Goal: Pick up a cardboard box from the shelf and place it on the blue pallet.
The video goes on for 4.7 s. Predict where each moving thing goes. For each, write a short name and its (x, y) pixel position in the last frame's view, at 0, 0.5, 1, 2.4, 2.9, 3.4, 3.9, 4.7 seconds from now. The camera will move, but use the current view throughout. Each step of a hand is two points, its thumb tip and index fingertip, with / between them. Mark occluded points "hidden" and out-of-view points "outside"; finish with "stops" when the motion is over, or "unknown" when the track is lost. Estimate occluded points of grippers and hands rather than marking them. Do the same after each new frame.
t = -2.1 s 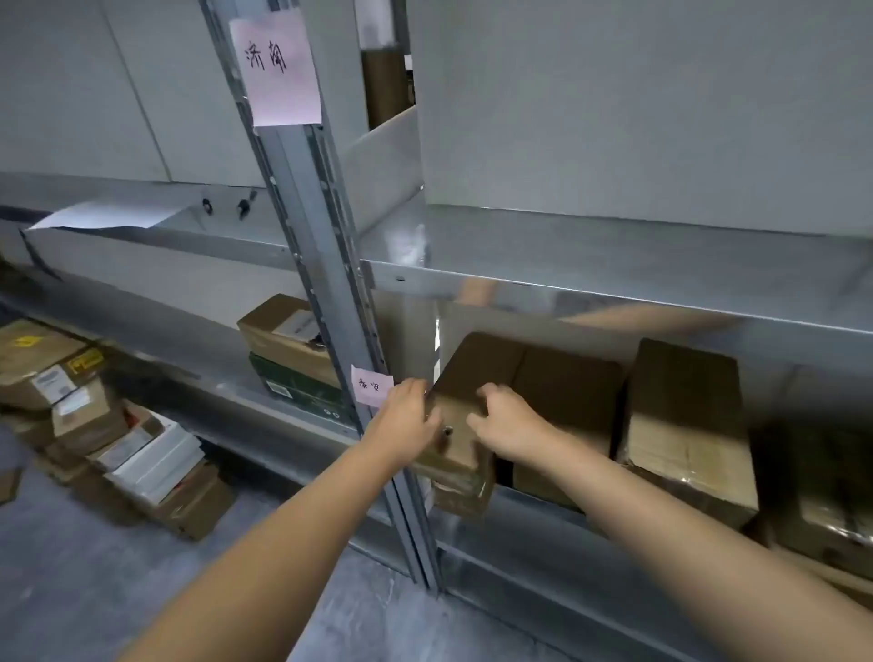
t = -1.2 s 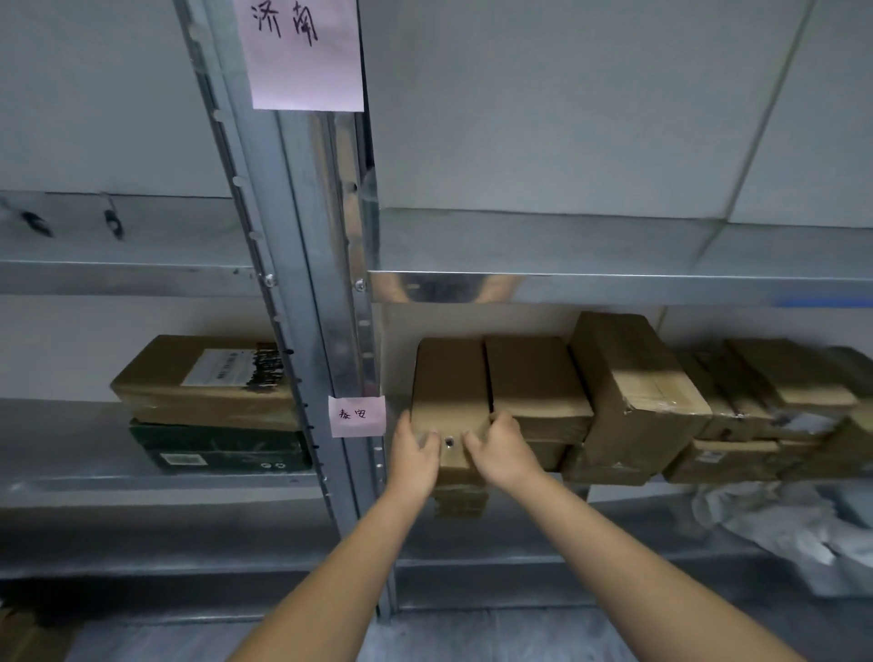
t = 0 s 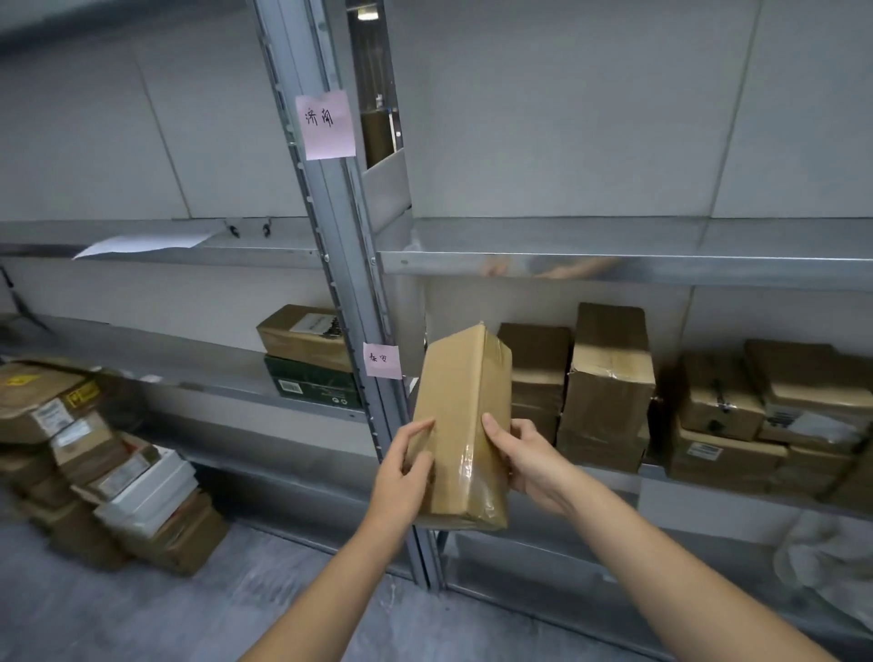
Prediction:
long narrow cardboard box with white label: (464, 427) (483, 425) (476, 426) (828, 371) outside hidden hidden hidden
left hand: (431, 450)/(438, 420) (484, 439)/(447, 427) (428, 440)/(443, 425) (773, 362)/(749, 327) outside unknown
right hand: (479, 417)/(492, 425) (524, 413)/(510, 423) (494, 411)/(502, 421) outside outside unknown

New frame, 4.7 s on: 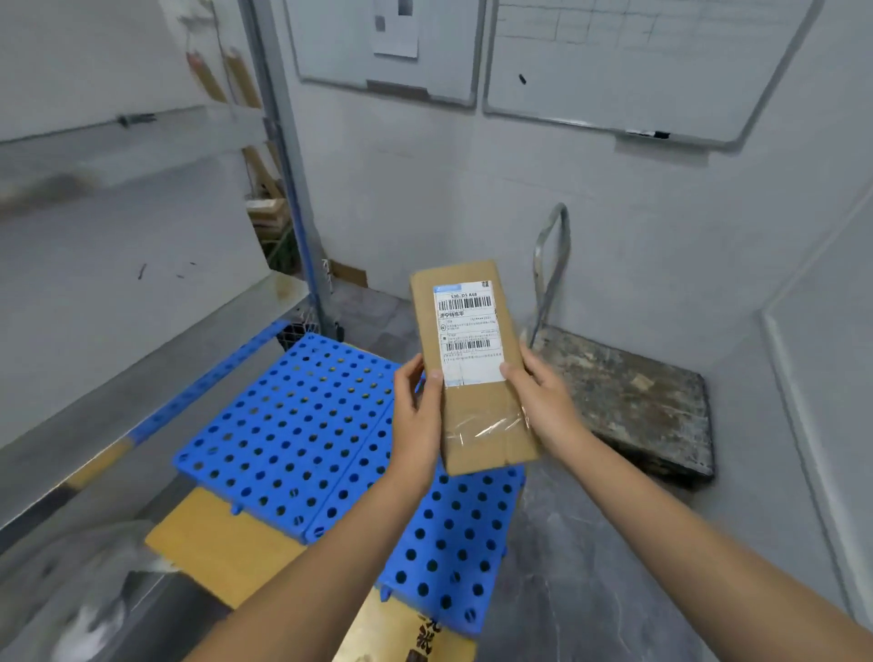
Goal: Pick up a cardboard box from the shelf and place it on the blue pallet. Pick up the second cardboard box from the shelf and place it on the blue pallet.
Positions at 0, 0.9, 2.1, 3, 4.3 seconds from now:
long narrow cardboard box with white label: (473, 367) (252, 409) (239, 443) hidden hidden
left hand: (436, 369)/(428, 354) (233, 434)/(221, 430) outside unknown
right hand: (500, 365)/(494, 334) (264, 403)/(248, 400) outside unknown

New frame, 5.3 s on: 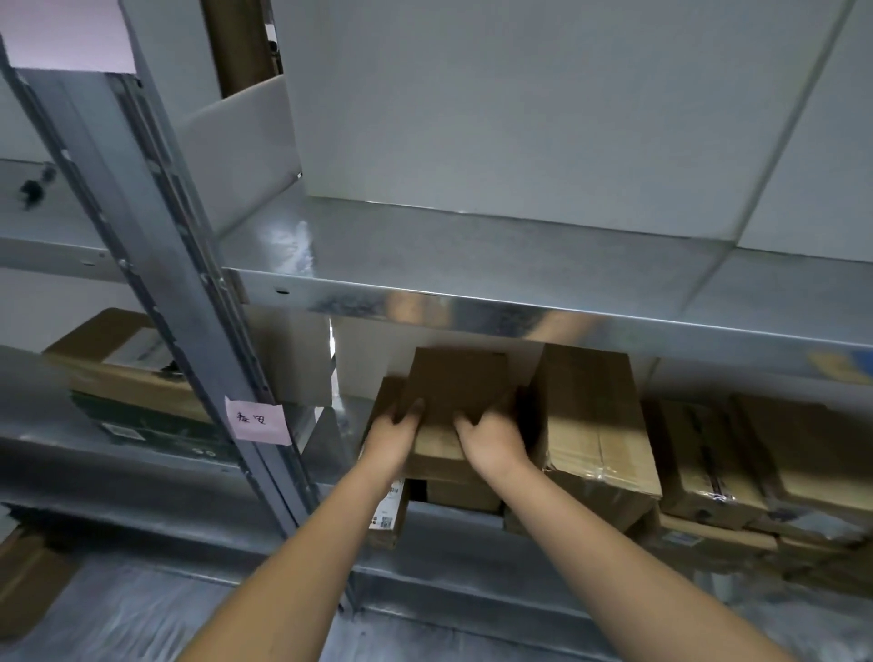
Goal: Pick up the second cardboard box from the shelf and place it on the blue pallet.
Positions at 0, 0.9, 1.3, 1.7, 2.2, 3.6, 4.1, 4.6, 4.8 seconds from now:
flat cardboard box with scribbled blue-white label: (454, 407) outside outside outside outside outside hidden hidden hidden
left hand: (420, 398)/(410, 397) outside outside outside/(489, 638) outside outside unknown
right hand: (457, 410)/(484, 416) (577, 564)/(549, 537) outside/(550, 578) (540, 645)/(500, 587) outside/(467, 634) outside unknown

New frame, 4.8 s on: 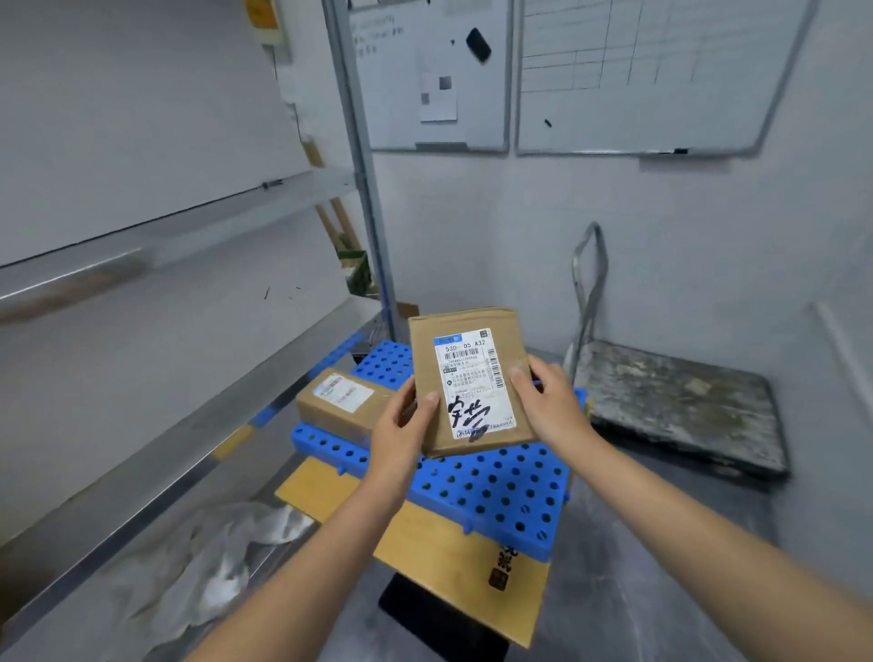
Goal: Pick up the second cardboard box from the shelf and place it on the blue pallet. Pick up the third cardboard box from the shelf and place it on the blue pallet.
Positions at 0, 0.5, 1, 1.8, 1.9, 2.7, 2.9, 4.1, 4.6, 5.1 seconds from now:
long narrow cardboard box with white label: (349, 404) (349, 404) (349, 404) (349, 404) (349, 404) (374, 366) (383, 374) hidden hidden hidden
flat cardboard box with scribbled blue-white label: (472, 381) (463, 338) (416, 320) (379, 354) (379, 355) (385, 354) (385, 354) hidden hidden hidden
left hand: (434, 392)/(423, 372) (435, 345)/(424, 340) (390, 329)/(383, 331) (366, 368)/(359, 376) (365, 367)/(357, 375) (357, 368)/(344, 368) (321, 405)/(292, 403) unknown
right hand: (511, 367)/(499, 368) (489, 319)/(479, 325) (435, 302)/(428, 304) (387, 335)/(381, 339) (387, 339)/(381, 345) (363, 347)/(346, 329) (323, 361)/(299, 347) unknown

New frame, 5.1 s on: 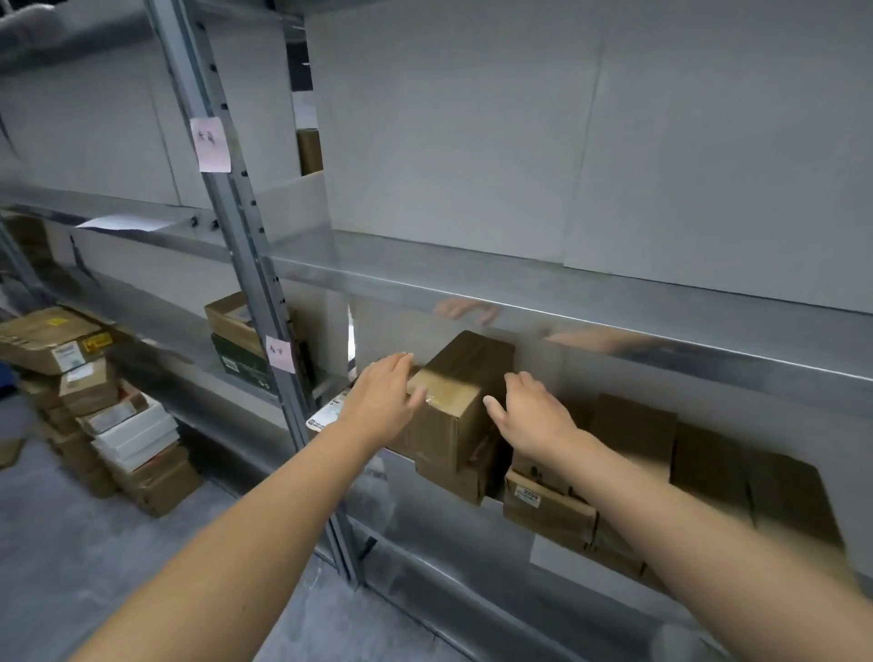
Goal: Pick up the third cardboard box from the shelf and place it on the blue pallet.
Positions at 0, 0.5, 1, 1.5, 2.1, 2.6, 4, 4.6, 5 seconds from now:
thick taped cardboard box marked 7764: (458, 396) (455, 392) (452, 392) (431, 456) (488, 535) (503, 529) (697, 580) outside hidden
left hand: (424, 380)/(410, 347) (444, 373)/(441, 372) (441, 377)/(441, 380) (413, 449)/(407, 438) (464, 547)/(431, 480) (455, 559)/(435, 477) (676, 571)/(649, 490) outside unknown
right hand: (488, 394)/(505, 378) (473, 378)/(486, 403) (470, 372)/(480, 395) (464, 448)/(483, 439) (487, 553)/(554, 525) (560, 512)/(554, 509) (773, 565)/(729, 535) outside unknown

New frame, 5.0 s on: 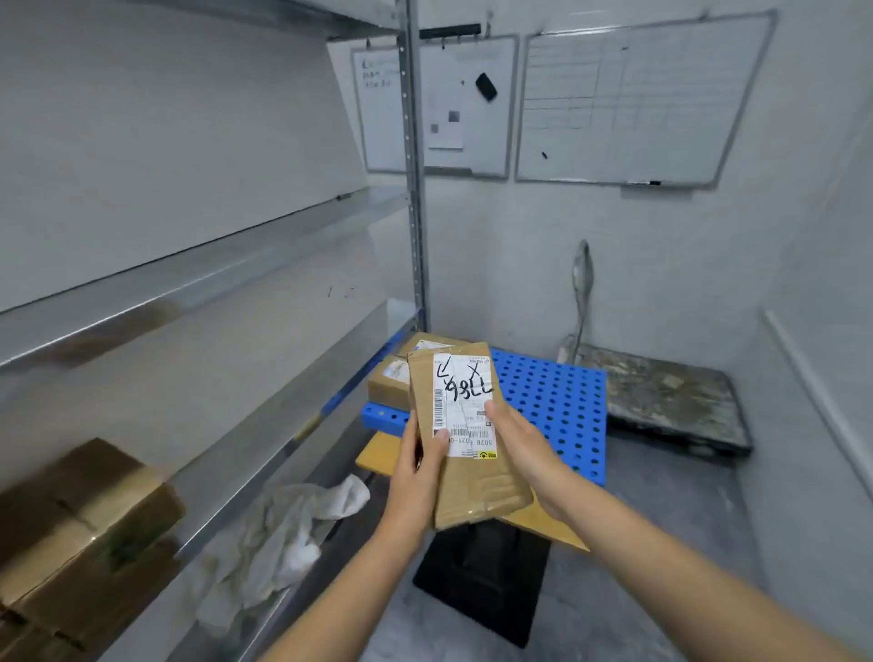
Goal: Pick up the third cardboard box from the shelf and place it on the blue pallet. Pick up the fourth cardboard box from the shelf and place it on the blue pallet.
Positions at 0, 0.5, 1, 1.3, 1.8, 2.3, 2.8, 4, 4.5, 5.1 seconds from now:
thick taped cardboard box marked 7764: (467, 434) (594, 374) (612, 330) (581, 308) (518, 284) (476, 286) (467, 301) (511, 290) hidden hidden
left hand: (452, 431)/(442, 408) (587, 366)/(564, 352) (606, 324)/(583, 318) (573, 305)/(556, 303) (508, 285)/(493, 289) (455, 300)/(451, 310) (445, 320)/(436, 335) (475, 434)/(431, 438) outside outside
right hand: (489, 401)/(475, 401) (615, 346)/(606, 352) (628, 309)/(614, 317) (590, 290)/(581, 297) (516, 272)/(510, 281) (461, 286)/(458, 298) (451, 309)/(447, 322) (451, 430)/(410, 425) (439, 620)/(368, 611) outside/(36, 648)

